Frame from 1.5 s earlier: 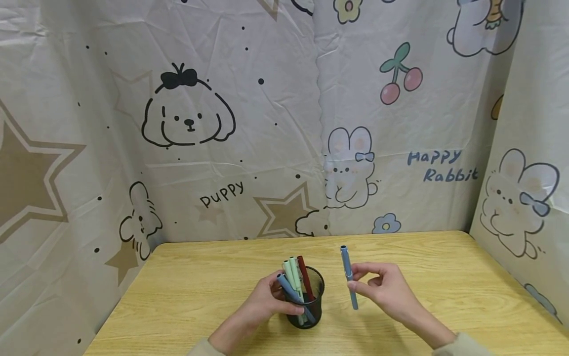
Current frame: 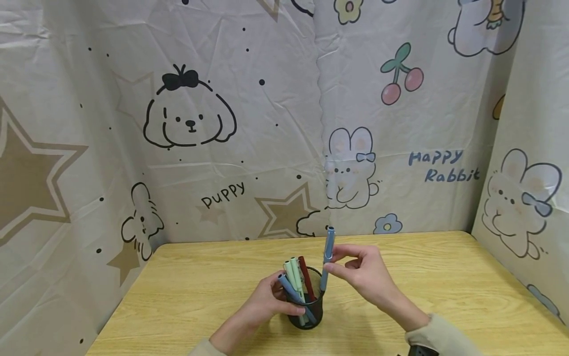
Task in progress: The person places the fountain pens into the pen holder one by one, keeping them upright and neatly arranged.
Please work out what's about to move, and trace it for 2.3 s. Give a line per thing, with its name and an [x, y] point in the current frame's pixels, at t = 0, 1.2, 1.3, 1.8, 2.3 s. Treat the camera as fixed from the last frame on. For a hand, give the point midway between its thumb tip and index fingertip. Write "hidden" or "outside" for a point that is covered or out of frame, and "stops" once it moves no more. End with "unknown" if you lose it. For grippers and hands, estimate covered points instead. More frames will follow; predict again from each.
blue fountain pen: [327, 259] [316, 270] [316, 271] [314, 276] [299, 292]
right hand: [322, 258] [311, 270] [311, 270] [310, 275] [315, 274]

